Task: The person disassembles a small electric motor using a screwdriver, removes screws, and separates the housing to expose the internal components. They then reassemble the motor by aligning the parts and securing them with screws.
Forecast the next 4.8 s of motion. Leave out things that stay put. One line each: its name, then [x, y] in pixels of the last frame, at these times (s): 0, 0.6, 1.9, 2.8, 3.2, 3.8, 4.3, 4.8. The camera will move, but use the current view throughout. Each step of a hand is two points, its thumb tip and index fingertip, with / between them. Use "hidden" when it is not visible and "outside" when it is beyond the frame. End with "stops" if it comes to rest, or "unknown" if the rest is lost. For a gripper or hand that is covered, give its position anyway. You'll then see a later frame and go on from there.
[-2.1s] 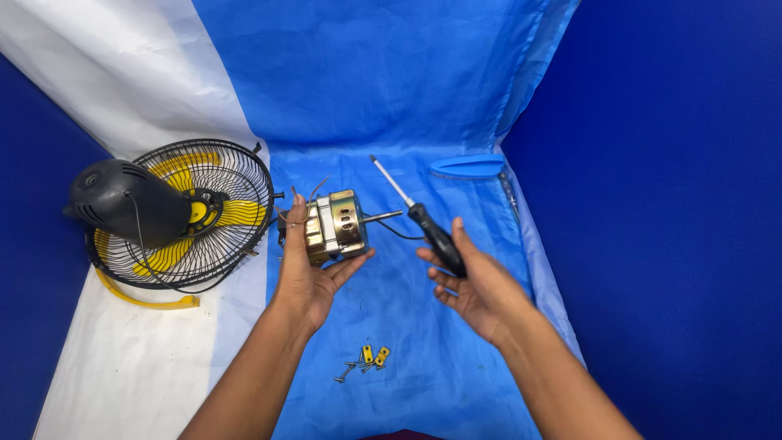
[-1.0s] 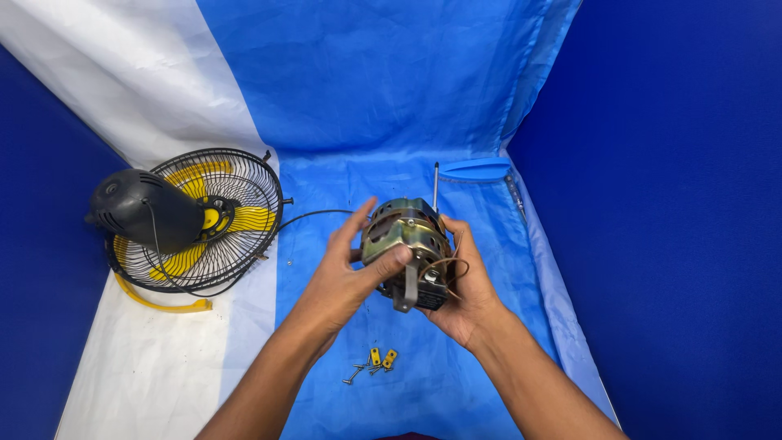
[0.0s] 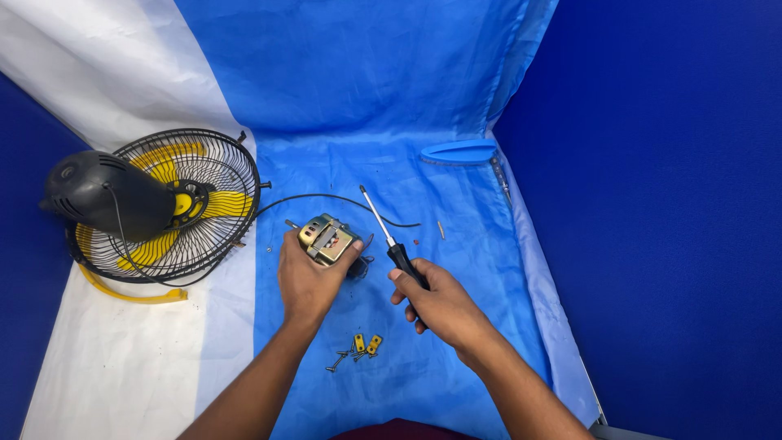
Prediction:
black-handled screwdriver: [397, 253] [382, 272] [373, 259] [389, 270] [394, 277] stops
left hand: [360, 245]/[309, 233] [338, 244]/[314, 213] [337, 252]/[310, 218] [349, 257]/[323, 216] [350, 262]/[329, 221] stops
right hand: [392, 273]/[392, 287] [388, 289]/[398, 309] [379, 272]/[387, 280] [388, 281]/[389, 258] [409, 266]/[390, 304] [408, 289]/[390, 309] [417, 286]/[405, 308] [412, 289]/[396, 309]

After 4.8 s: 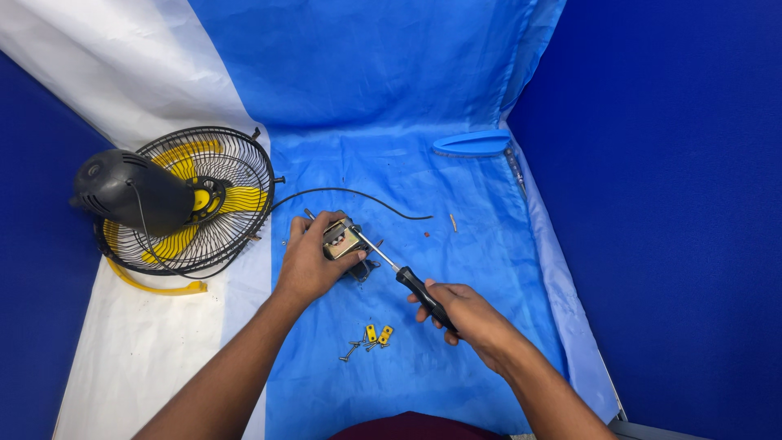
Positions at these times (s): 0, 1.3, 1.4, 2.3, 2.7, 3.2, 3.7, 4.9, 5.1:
left hand: [363, 258]/[341, 217] [362, 257]/[339, 216] [362, 257]/[340, 215] [351, 239]/[342, 223] [335, 218]/[344, 221] [343, 220]/[346, 225] stops
right hand: [424, 283]/[408, 303] [435, 282]/[400, 308] [426, 290]/[403, 310] [419, 304]/[426, 296] [417, 296]/[422, 294] [422, 297]/[412, 318] [424, 292]/[416, 318] [432, 287]/[417, 313] [427, 299]/[403, 318]

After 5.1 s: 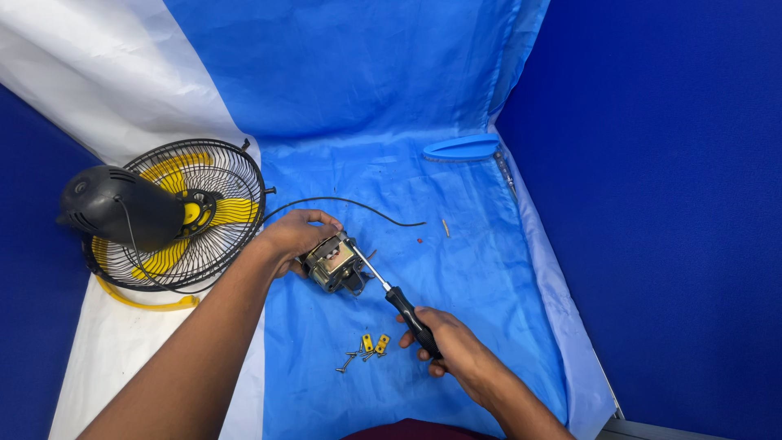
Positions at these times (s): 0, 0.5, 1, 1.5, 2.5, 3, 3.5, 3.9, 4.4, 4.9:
black-handled screwdriver: [395, 296] [405, 285] [401, 287] [399, 290] [404, 286] [403, 285] [408, 279] [404, 278] [400, 285] [402, 284]
right hand: [421, 306]/[398, 326] [414, 311]/[416, 295] [409, 309]/[411, 295] [429, 294]/[408, 321] [431, 288]/[424, 319] [436, 286]/[424, 316] [425, 305]/[429, 293] [432, 288]/[424, 302] [431, 287]/[413, 293] [426, 302]/[417, 292]

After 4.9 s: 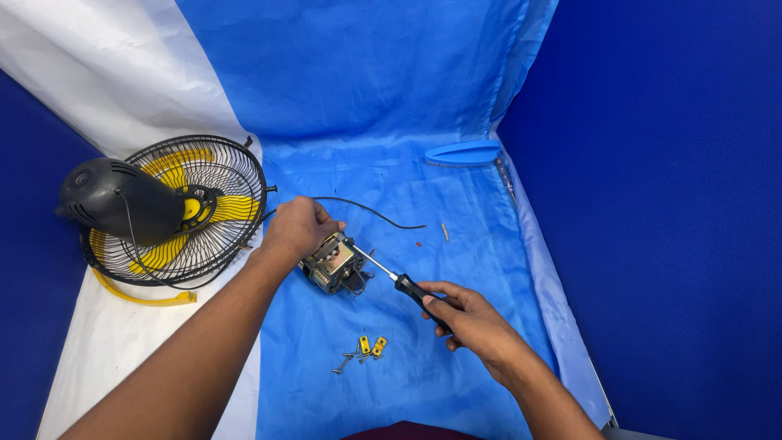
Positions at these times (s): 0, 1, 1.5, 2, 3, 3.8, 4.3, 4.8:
black-handled screwdriver: [403, 282] [412, 286] [426, 269] [406, 260] stops
left hand: [343, 228]/[328, 234] [337, 239]/[339, 231] [338, 241]/[337, 231] [338, 241]/[337, 233] [338, 243]/[336, 232] [359, 274]/[358, 276] [361, 284]/[360, 285] [357, 280]/[363, 275]
right hand: [426, 301]/[417, 292] [442, 296]/[422, 297] [451, 285]/[436, 282] [397, 252]/[401, 236] [355, 248]/[359, 257] [371, 287]/[366, 288] [367, 291]/[361, 292] [374, 283]/[370, 281]

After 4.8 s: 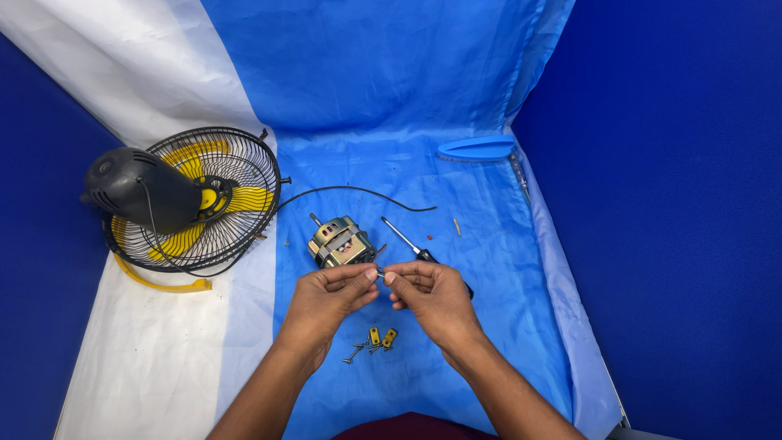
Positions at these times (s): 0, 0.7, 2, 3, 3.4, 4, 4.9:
silver motor housing screw: [380, 275] [381, 281] [378, 295] [377, 292] [377, 295] stops
left hand: [371, 274]/[377, 269] [373, 278]/[375, 282] [372, 295]/[371, 286] [373, 290]/[375, 293] [370, 303]/[374, 292] [372, 312]/[376, 285] [366, 300]/[371, 297]
right hand: [388, 277]/[384, 275] [385, 283]/[381, 281] [382, 295]/[383, 292] [384, 293]/[386, 288] [385, 295]/[387, 290] [384, 300]/[387, 296] [381, 303]/[385, 300]

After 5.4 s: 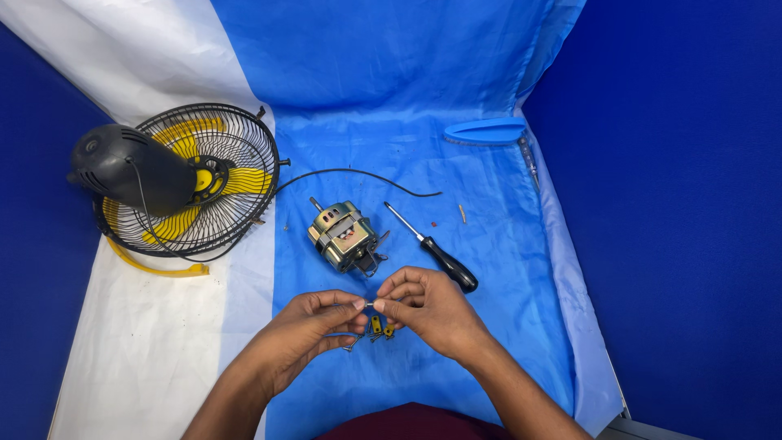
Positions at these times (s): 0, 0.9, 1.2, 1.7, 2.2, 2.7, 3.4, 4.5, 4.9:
metal electric fan motor: [342, 236] [342, 236] [342, 236] [342, 236] [342, 236] [347, 232] [381, 216] [394, 212] [394, 212]
black-handled screwdriver: [429, 243] [429, 243] [429, 243] [429, 243] [431, 241] [447, 228] [422, 234] [431, 255] [432, 256]
silver motor housing screw: [369, 304] [366, 305] [365, 303] [367, 309] [343, 314] stops
left hand: [362, 303]/[369, 307] [362, 318]/[361, 296] [366, 311]/[368, 299] [364, 312]/[361, 308] [356, 304]/[304, 258] [356, 272]/[320, 222] [394, 225]/[364, 179] [398, 227]/[383, 187] [399, 228]/[380, 186]
right hand: [375, 305]/[380, 301] [372, 306]/[380, 300] [370, 303]/[378, 298] [391, 281]/[396, 281] [435, 266]/[447, 245] [446, 240]/[445, 248] [407, 245]/[404, 238] [428, 269]/[430, 254] [427, 265]/[433, 252]

